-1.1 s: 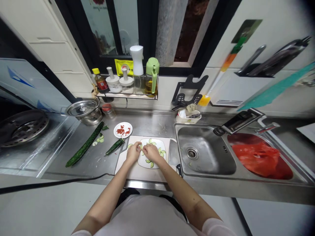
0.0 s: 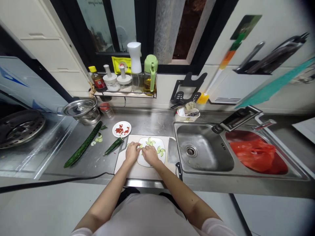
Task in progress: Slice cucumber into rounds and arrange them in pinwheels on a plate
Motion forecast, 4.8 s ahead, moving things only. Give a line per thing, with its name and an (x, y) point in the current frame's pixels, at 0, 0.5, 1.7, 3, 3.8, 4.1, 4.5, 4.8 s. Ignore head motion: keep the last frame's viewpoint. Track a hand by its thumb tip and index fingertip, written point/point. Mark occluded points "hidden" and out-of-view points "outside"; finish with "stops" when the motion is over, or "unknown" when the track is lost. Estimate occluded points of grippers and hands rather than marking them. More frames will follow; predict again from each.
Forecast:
pale green cucumber slice: (130, 145) (130, 145) (130, 145) (130, 145) (131, 145) (140, 148) (145, 147) (144, 145)
left hand: (139, 148)/(140, 145) (139, 147)/(140, 145) (139, 147)/(140, 145) (129, 146)/(126, 144) (129, 146)/(129, 145) (140, 146)/(137, 146) (145, 147)/(142, 145) (140, 140)/(145, 142)
right hand: (143, 150)/(143, 151) (143, 151)/(142, 150) (143, 151)/(142, 150) (147, 151)/(145, 152) (158, 156)/(154, 155) (155, 152)/(153, 149) (147, 145)/(146, 146) (147, 142)/(144, 143)

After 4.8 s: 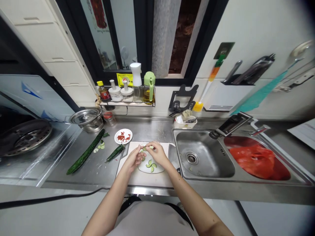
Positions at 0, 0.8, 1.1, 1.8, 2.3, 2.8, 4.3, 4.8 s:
left hand: (141, 144)/(145, 147) (144, 147)/(142, 139) (144, 147)/(142, 139) (140, 149)/(140, 145) (140, 155)/(140, 154) stops
right hand: (147, 147)/(145, 147) (146, 147)/(145, 149) (146, 147)/(145, 150) (144, 149)/(143, 150) (144, 153)/(144, 154) stops

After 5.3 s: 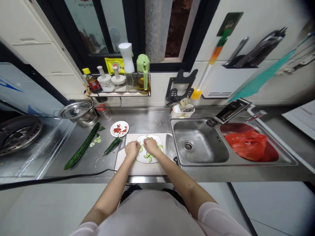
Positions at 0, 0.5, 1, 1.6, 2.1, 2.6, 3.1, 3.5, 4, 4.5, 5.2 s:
small red chili piece: hidden hidden hidden hidden hidden hidden hidden (119, 127) (123, 125) (132, 130) (143, 133)
left hand: (138, 145)/(139, 146) (139, 145)/(139, 146) (138, 145)/(139, 146) (138, 145)/(139, 146) (136, 150)/(137, 150) (133, 156)/(133, 155) (130, 154)/(130, 155) (128, 154)/(129, 155) (127, 143)/(128, 144) (132, 131)/(133, 132) (141, 135)/(142, 135)
right hand: (146, 143)/(145, 144) (150, 141)/(149, 141) (151, 146)/(149, 147) (156, 147)/(154, 148) (153, 142)/(151, 143) (129, 128)/(128, 130) (122, 126)/(120, 127) (120, 127)/(118, 128) (123, 125)/(124, 125) (132, 130)/(134, 130) (144, 134)/(143, 134)

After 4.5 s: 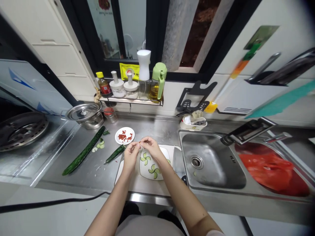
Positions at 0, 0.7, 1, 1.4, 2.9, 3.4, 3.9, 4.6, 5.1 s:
small red chili piece: (140, 142) (151, 147) (152, 148) (156, 150) stops
left hand: (140, 143)/(140, 144) (149, 149)/(149, 149) (150, 148)/(149, 147) (150, 150)/(150, 150) (153, 150)/(152, 149) (153, 149)/(152, 148) (141, 156)/(140, 156) (137, 166)/(136, 165) (133, 166)/(132, 165)
right hand: (140, 142)/(142, 142) (153, 148)/(151, 148) (155, 147)/(154, 149) (158, 150)/(157, 151) (157, 150)/(156, 151) (158, 150)/(157, 151) (158, 142)/(157, 143) (128, 135)/(126, 136) (127, 133)/(127, 135)

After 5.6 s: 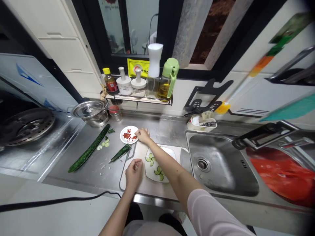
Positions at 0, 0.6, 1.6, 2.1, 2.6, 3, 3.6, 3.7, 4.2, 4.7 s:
small red chili piece: (135, 134) (139, 134) (169, 161) (171, 163) (171, 163) (171, 164) (170, 164) (170, 164) (171, 165) hidden
left hand: (141, 162)/(141, 161) (141, 162)/(140, 162) (164, 160)/(163, 159) (168, 162)/(167, 162) (168, 162)/(167, 162) (169, 163)/(168, 162) (169, 163)/(167, 162) (169, 163)/(167, 162) (168, 162)/(167, 162) (156, 170)/(155, 169)
right hand: (137, 133)/(136, 135) (140, 133)/(139, 135) (172, 160)/(171, 160) (173, 163)/(172, 164) (172, 163)/(172, 164) (173, 163)/(172, 164) (173, 164)/(172, 164) (173, 164)/(173, 164) (173, 164)/(173, 164) (168, 157)/(167, 157)

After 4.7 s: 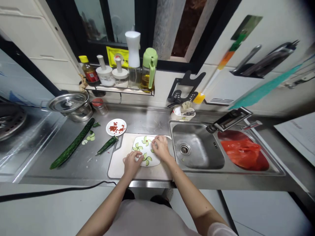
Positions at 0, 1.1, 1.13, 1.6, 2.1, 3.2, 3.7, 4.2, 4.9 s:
small red chili piece: hidden (116, 129) (116, 129) (115, 128) (126, 132) (146, 157) stops
left hand: (142, 156)/(141, 155) (129, 157)/(130, 156) (129, 157)/(129, 156) (128, 157)/(128, 156) (132, 157)/(133, 155) (143, 157)/(142, 156) stops
right hand: (153, 143)/(152, 143) (116, 130)/(117, 131) (116, 130)/(117, 131) (116, 130)/(116, 130) (127, 132)/(127, 133) (148, 155)/(147, 157) stops

